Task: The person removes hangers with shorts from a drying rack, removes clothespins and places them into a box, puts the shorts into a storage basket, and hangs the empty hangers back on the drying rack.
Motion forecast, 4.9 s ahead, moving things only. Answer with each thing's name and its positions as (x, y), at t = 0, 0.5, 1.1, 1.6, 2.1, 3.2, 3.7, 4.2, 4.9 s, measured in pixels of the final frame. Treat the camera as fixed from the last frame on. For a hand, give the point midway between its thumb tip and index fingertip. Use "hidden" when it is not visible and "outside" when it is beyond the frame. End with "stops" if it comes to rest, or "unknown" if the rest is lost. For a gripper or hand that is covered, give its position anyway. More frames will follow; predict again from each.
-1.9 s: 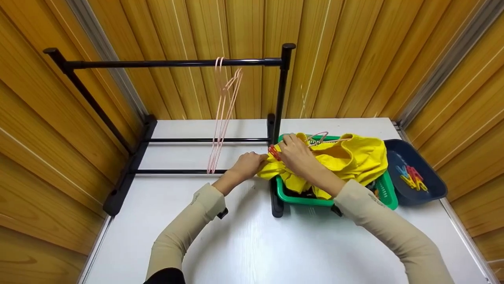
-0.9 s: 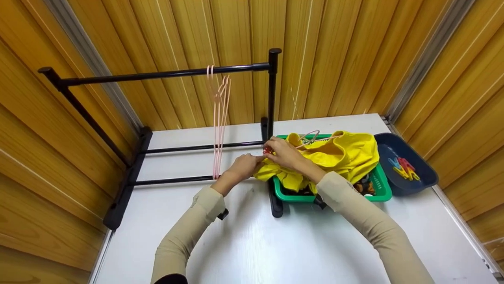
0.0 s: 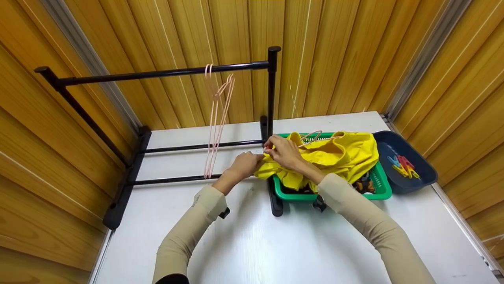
red clothespin: (267, 148) (269, 146) (274, 134) (279, 144) (314, 151) hidden hidden (406, 165) hidden
right hand: (270, 151) (271, 149) (275, 137) (281, 144) (315, 154) unknown

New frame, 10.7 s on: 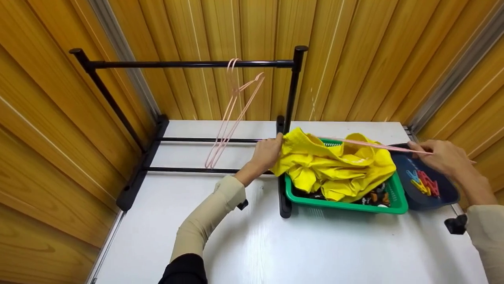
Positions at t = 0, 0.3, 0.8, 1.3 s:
pink wire hanger: (365, 144) (381, 136) (382, 142) (364, 151)
left hand: (285, 143) (296, 129) (331, 174) (330, 183)
right hand: (416, 152) (416, 164) (406, 170) (399, 174)

